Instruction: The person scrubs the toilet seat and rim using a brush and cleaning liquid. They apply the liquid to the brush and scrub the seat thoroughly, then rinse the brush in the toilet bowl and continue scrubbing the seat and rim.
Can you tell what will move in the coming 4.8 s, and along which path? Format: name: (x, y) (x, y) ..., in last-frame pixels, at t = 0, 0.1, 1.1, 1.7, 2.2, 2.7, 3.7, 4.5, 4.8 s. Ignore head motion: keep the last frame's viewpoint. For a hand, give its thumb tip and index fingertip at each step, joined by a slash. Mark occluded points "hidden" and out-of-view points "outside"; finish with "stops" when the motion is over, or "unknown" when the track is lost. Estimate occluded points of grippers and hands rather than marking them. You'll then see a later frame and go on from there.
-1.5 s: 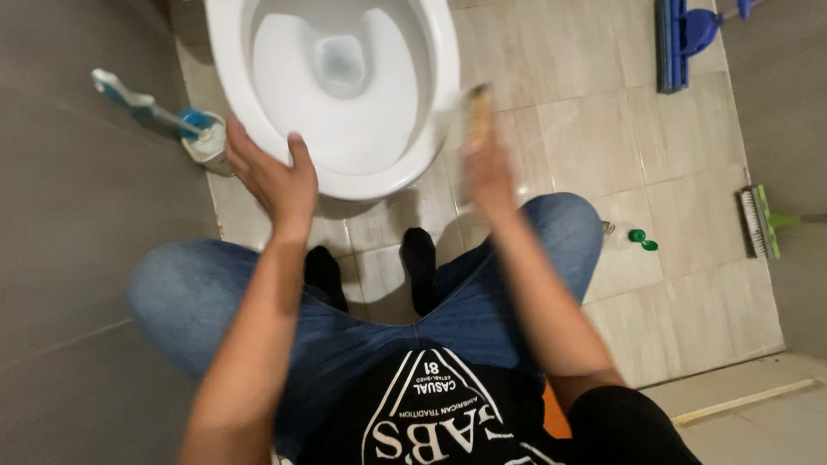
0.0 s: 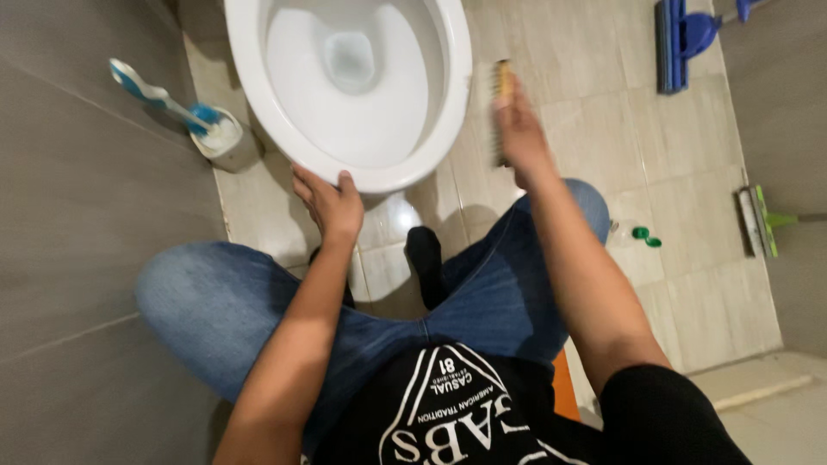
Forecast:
wooden scrub brush with white bristles: (500, 114) (505, 94) (394, 82) (412, 118) (386, 59) (375, 77) (365, 81) (372, 70) (369, 77)
cream handheld bidet sprayer: hidden hidden hidden hidden outside (328, 101) (300, 75) (320, 94) (313, 87)
right hand: (496, 91)/(511, 65) (526, 78)/(504, 61) (405, 46)/(383, 79) (432, 85)/(411, 110) (404, 48)/(372, 57) (393, 62)/(363, 65) (378, 60)/(352, 83) (385, 54)/(356, 68) (382, 57)/(357, 75)

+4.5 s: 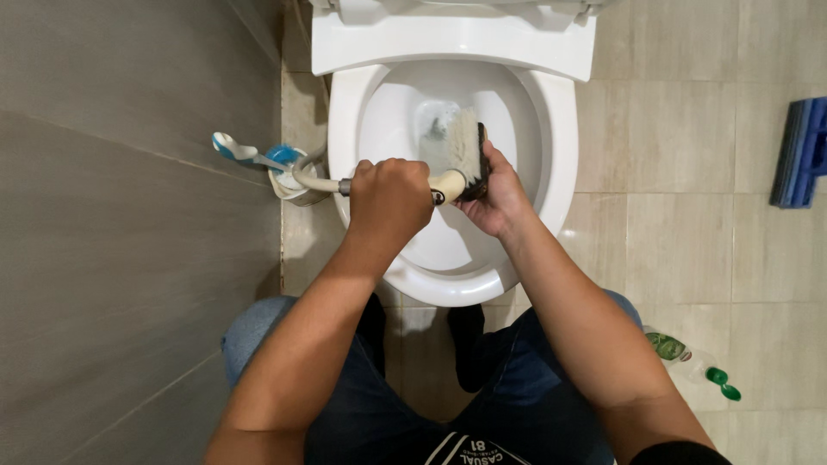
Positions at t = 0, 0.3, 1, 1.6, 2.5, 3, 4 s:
wooden scrub brush with white bristles: (469, 155) (465, 161) (463, 152) (463, 152) (462, 148) (455, 176) (459, 172)
cream handheld bidet sprayer: (416, 189) (408, 168) (415, 181) (402, 161) (422, 190) (403, 152) (400, 151)
left hand: (416, 185)/(414, 191) (407, 165)/(409, 170) (412, 174)/(415, 179) (402, 159)/(406, 165) (420, 188)/(421, 194) (402, 155)/(405, 159) (402, 156)/(402, 157)
right hand: (488, 143)/(453, 148) (483, 145)/(452, 155) (477, 134)/(469, 122) (486, 139)/(452, 148) (483, 140)/(451, 147) (472, 160)/(443, 175) (474, 153)/(448, 167)

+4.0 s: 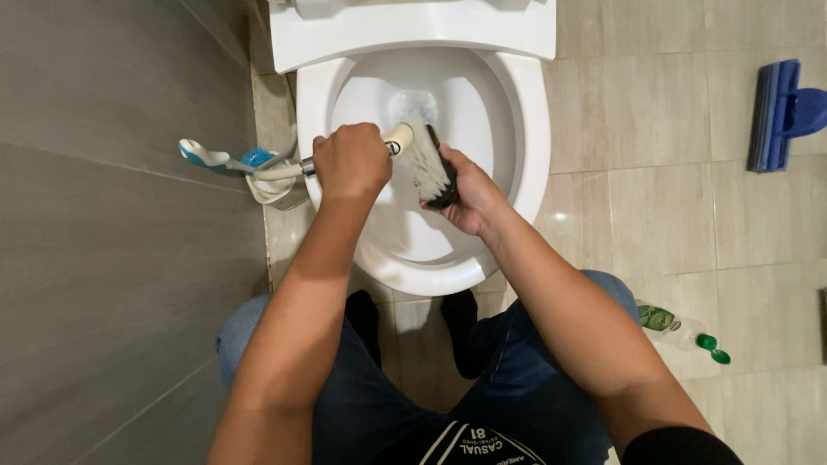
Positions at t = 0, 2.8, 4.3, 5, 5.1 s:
wooden scrub brush with white bristles: (433, 165) (480, 98) (516, 200) (618, 106) (642, 83)
left hand: (373, 154)/(374, 156) outside (351, 221)/(310, 219) (358, 191)/(313, 193) (351, 190)/(311, 195)
right hand: (445, 145)/(422, 161) (446, 138)/(441, 81) (506, 217)/(522, 176) (594, 85)/(591, 80) (507, 111)/(514, 94)

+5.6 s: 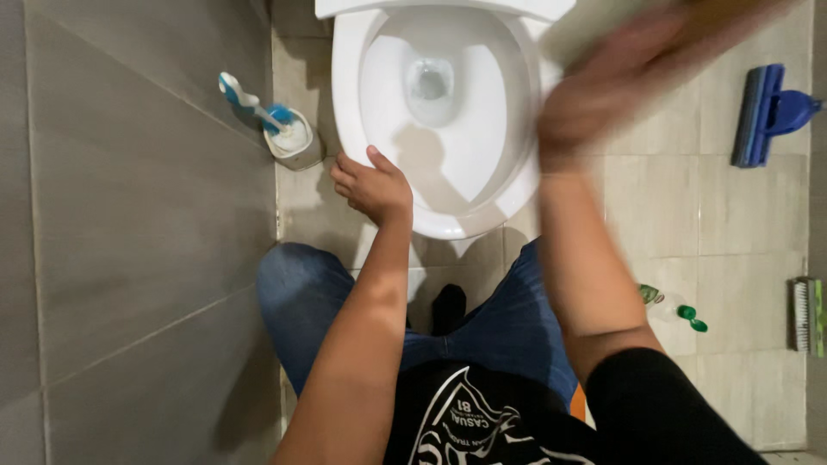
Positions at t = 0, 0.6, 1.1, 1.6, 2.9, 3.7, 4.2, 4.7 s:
wooden scrub brush with white bristles: (704, 32) (553, 144) (499, 185) (435, 233) (480, 206) (538, 190) (524, 197) (547, 197)
left hand: (375, 149)/(344, 154) (370, 145)/(337, 147) (367, 139)/(333, 143) (368, 136)/(332, 138) (370, 133)/(333, 135) (365, 139)/(334, 141) (350, 144)/(334, 138) (366, 169)/(341, 141)
right hand: (492, 51)/(515, 1) (523, 172)/(539, 152) (497, 200)/(517, 170) (455, 242)/(457, 205) (475, 222)/(488, 183) (510, 211)/(536, 173) (496, 218)/(523, 177) (514, 212)/(543, 178)

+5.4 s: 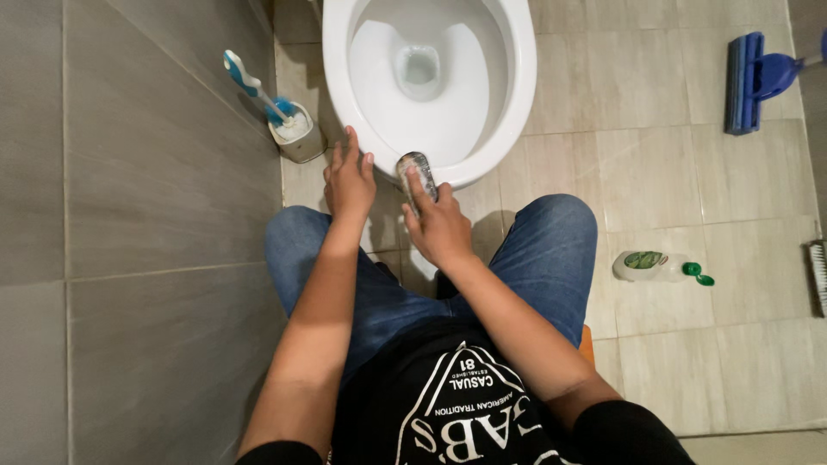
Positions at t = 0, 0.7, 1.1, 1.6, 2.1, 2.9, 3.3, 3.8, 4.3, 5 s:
wooden scrub brush with white bristles: (419, 185) (485, 157) (477, 160) (488, 137) (512, 110) outside (473, 172) (451, 189) (441, 185) (504, 146)
left hand: (371, 158)/(353, 128) (365, 141)/(326, 125) (365, 123)/(322, 119) (364, 122)/(321, 117) (366, 123)/(324, 118) (365, 122)/(324, 119) (363, 126)/(320, 122) (362, 122)/(319, 121) (356, 117)/(322, 123) (353, 117)/(321, 124)
right hand: (415, 209)/(420, 168) (477, 177)/(484, 136) (475, 181)/(477, 143) (485, 154)/(487, 116) (504, 131)/(509, 90) (509, 23)/outside (472, 189)/(472, 148) (448, 209)/(453, 167) (440, 205)/(444, 164) (481, 169)/(500, 126)

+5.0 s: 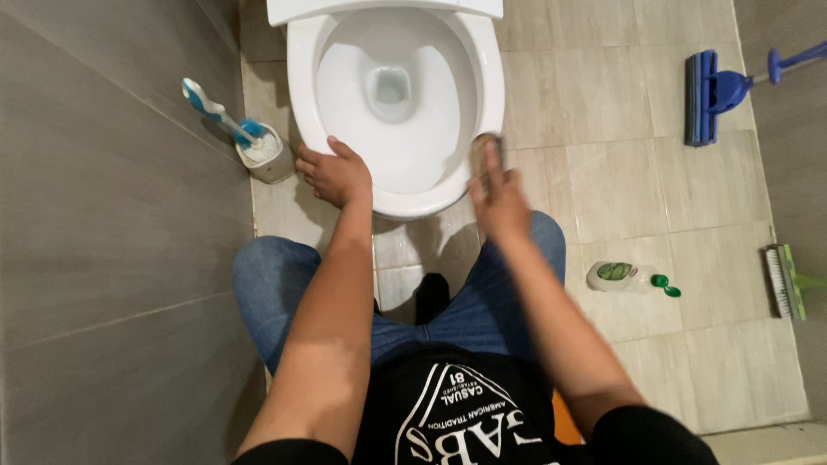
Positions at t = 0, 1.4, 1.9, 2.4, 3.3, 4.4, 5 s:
wooden scrub brush with white bristles: (487, 165) (496, 149) (503, 107) (501, 56) (502, 81) (488, 158) (422, 203)
left hand: (332, 139)/(299, 147) (332, 137)/(299, 144) (330, 134)/(296, 141) (329, 135)/(297, 144) (331, 132)/(298, 137) (328, 134)/(294, 141) (390, 225)/(385, 214)
right hand: (465, 189)/(483, 146) (476, 174)/(486, 135) (487, 133)/(498, 91) (491, 84)/(497, 38) (492, 106)/(495, 57) (468, 180)/(485, 141) (410, 221)/(417, 182)

